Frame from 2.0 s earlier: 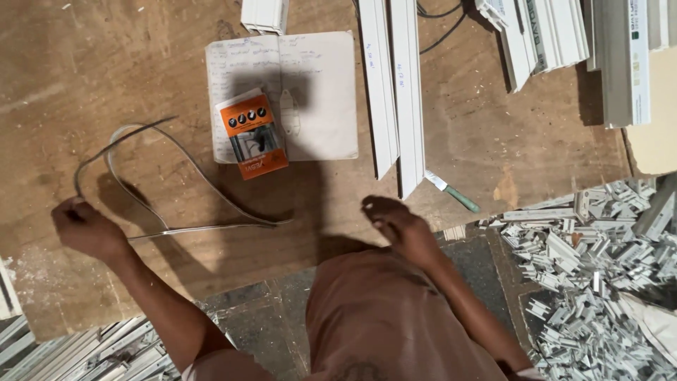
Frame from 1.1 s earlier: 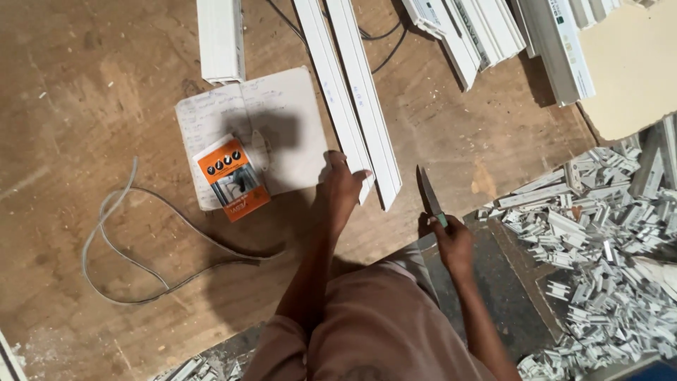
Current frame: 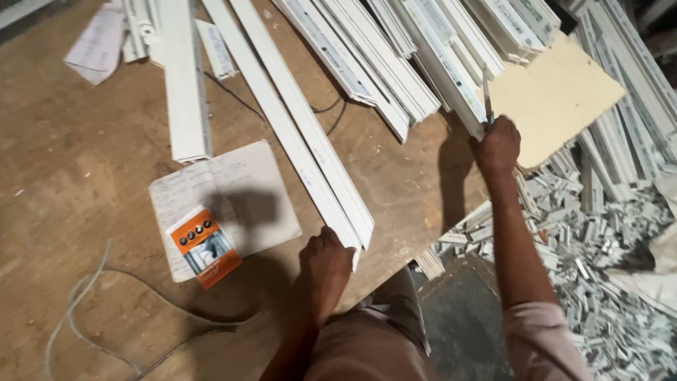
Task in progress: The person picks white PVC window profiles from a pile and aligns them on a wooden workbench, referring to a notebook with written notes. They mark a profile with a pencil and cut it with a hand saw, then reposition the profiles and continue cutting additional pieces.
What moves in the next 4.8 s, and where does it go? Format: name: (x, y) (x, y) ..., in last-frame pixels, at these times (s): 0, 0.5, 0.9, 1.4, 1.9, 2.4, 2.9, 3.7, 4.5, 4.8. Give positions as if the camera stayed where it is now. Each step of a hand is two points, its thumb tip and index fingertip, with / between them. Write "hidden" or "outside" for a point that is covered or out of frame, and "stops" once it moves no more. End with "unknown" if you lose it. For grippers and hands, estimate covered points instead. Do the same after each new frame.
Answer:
green-handled knife: (488, 106) (454, 236) (543, 282) (665, 345) (532, 207) (413, 238) (319, 266) (324, 267) (351, 283) (352, 281)
long white PVC profile with printed film: (442, 58) (404, 96) (428, 183) (454, 280) (431, 206) (432, 170) (391, 193) (389, 194) (396, 192) (397, 192)
left hand: (355, 249)/(331, 237) (375, 205)/(381, 206) (402, 146)/(428, 130) (365, 256)/(367, 243) (360, 253)/(344, 238) (367, 225)/(357, 209) (298, 264)/(284, 255) (296, 261)/(296, 264) stops
right hand: (464, 126)/(489, 113) (444, 241)/(453, 240) (491, 313)/(502, 304) (636, 327)/(659, 320) (514, 202)/(507, 195) (420, 241)/(404, 253) (344, 279)/(329, 262) (339, 284)/(321, 258) (370, 295)/(367, 280) (366, 291)/(367, 281)

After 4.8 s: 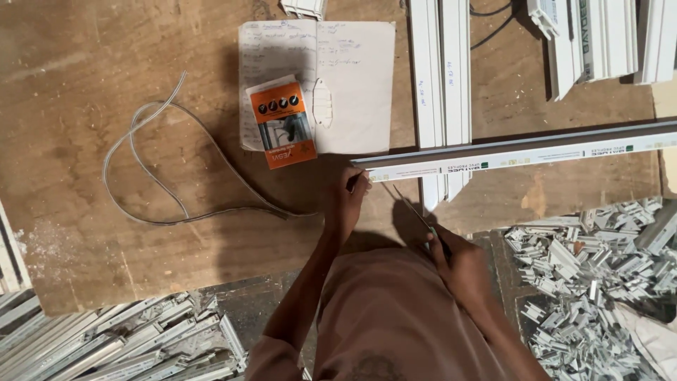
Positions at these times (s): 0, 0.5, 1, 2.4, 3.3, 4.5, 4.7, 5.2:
green-handled knife: (423, 220) (419, 215) (423, 208) (419, 199) (454, 167) (533, 188) (551, 168) (541, 154)
long white PVC profile with printed film: (524, 153) (523, 153) (521, 153) (523, 151) (517, 153) (336, 193) (344, 190) (352, 186)
left hand: (366, 176)/(365, 176) (371, 175)/(367, 174) (367, 178)/(357, 174) (368, 174)/(364, 184) (342, 155)/(330, 155) (499, 181)/(513, 139) (518, 166)/(542, 126) (500, 171)/(528, 141)
right hand: (432, 236)/(434, 226) (428, 231)/(432, 219) (431, 221)/(435, 212) (430, 213)/(430, 197) (455, 180)/(459, 168) (531, 197)/(556, 181) (537, 184)/(567, 163) (515, 178)/(550, 152)

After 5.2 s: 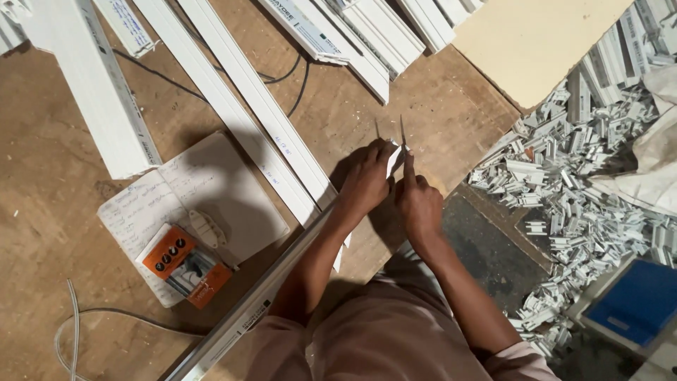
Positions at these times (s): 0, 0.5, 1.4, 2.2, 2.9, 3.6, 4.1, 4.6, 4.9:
green-handled knife: (405, 150) (434, 231) (420, 186) (422, 184) (424, 174) (442, 199) (444, 211) (437, 214) (430, 214)
long white PVC profile with printed film: (270, 284) (278, 271) (272, 276) (271, 274) (270, 277) (283, 268) (313, 242) (311, 244) (297, 245)
left hand: (389, 178)/(392, 142) (392, 175)/(392, 138) (392, 172)/(389, 140) (392, 174)/(389, 139) (397, 175)/(394, 140) (409, 145)/(411, 140) (404, 141)/(406, 136) (406, 137)/(406, 136) (386, 130)/(388, 123)
right hand: (400, 180)/(410, 145) (437, 253)/(440, 226) (433, 200)/(424, 188) (438, 200)/(430, 192) (440, 185)/(431, 178) (453, 214)/(446, 198) (454, 229)/(446, 213) (449, 231)/(440, 215) (441, 228)/(434, 212)

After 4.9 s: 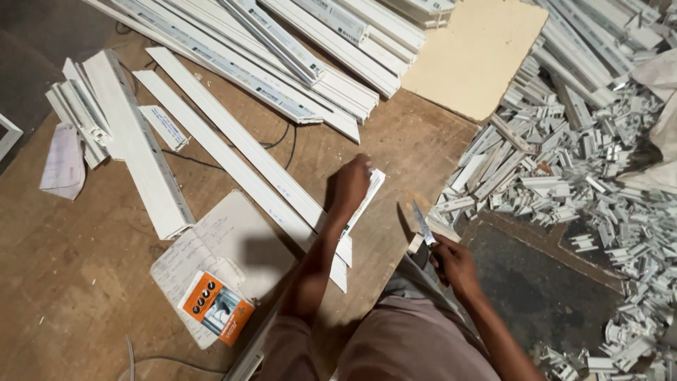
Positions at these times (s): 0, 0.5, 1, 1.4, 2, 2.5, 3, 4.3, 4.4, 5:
green-handled knife: (426, 233) (427, 231) (415, 225) (405, 216) (390, 189) (542, 203) (476, 256) (454, 257) (450, 260) (450, 230)
long white PVC profile with printed film: (305, 275) (286, 308) (275, 315) (266, 320) (268, 324) (270, 311) (271, 302) (266, 307) (266, 307) (378, 184)
left hand: (365, 167)/(365, 161) (314, 256)/(305, 258) (342, 266)/(322, 236) (334, 263)/(317, 247) (336, 262)/(321, 244) (339, 261)/(319, 242) (378, 186)/(386, 176) (279, 228)/(259, 215) (284, 276)/(260, 254) (352, 245)/(338, 213)
right hand: (438, 243)/(431, 231) (433, 241)/(425, 241) (422, 236)/(420, 220) (410, 224)/(409, 211) (389, 197)/(384, 180) (538, 212)/(537, 198) (477, 257)/(478, 255) (457, 261)/(458, 259) (451, 261)/(452, 260) (451, 234)/(451, 232)

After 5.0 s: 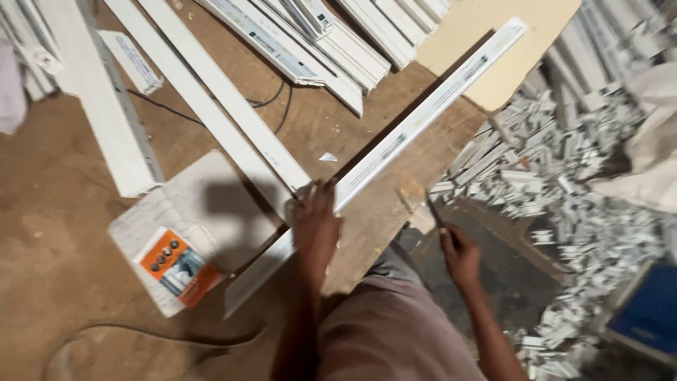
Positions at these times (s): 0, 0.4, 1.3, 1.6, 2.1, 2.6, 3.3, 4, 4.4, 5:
green-handled knife: (439, 220) (398, 224) (303, 246) (314, 250) (315, 236) (315, 235) (425, 259) (345, 262) (358, 262) (358, 264)
long white PVC profile with printed film: (376, 164) (403, 130) (363, 167) (357, 172) (362, 167) (367, 162) (369, 160) (371, 157) (374, 155) (379, 153)
left hand: (337, 223)/(327, 188) (313, 241)/(293, 218) (292, 256)/(283, 238) (293, 254)/(282, 240) (299, 251)/(288, 241) (301, 252)/(290, 237) (289, 254)/(281, 238) (297, 238)/(281, 222) stops
right hand: (440, 224)/(439, 222) (402, 240)/(400, 226) (313, 265)/(311, 247) (323, 260)/(317, 246) (334, 252)/(324, 234) (331, 251)/(322, 229) (439, 279)/(433, 267) (361, 271)/(355, 276) (374, 272)/(368, 275) (375, 275)/(369, 275)

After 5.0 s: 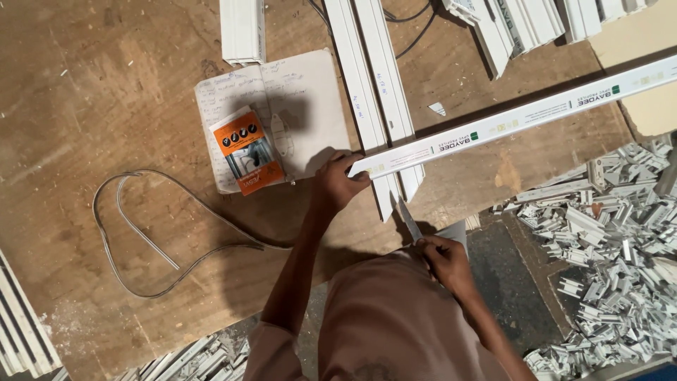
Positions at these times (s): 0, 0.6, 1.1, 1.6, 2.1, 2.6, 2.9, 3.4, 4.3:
green-handled knife: (411, 226) (409, 229) (408, 228) (410, 229) (412, 228) (416, 231) (409, 229) (412, 229) (390, 219)
long white PVC profile with printed film: (513, 122) (516, 121) (515, 121) (515, 119) (520, 117) (522, 118) (517, 118) (499, 124) (477, 132)
left hand: (367, 176)/(361, 156) (371, 185)/(364, 158) (355, 162)/(355, 155) (367, 173)/(361, 156) (365, 173)/(353, 165) (369, 173)/(359, 173) (359, 171)/(351, 168) (332, 167)/(325, 163) (326, 178)/(337, 176)
right hand: (426, 244)/(418, 241) (421, 244)/(414, 243) (422, 245)/(414, 242) (422, 245)/(416, 243) (422, 244)/(416, 242) (429, 248)/(422, 244) (422, 247)/(415, 243) (424, 243)/(416, 242) (401, 230)/(394, 237)

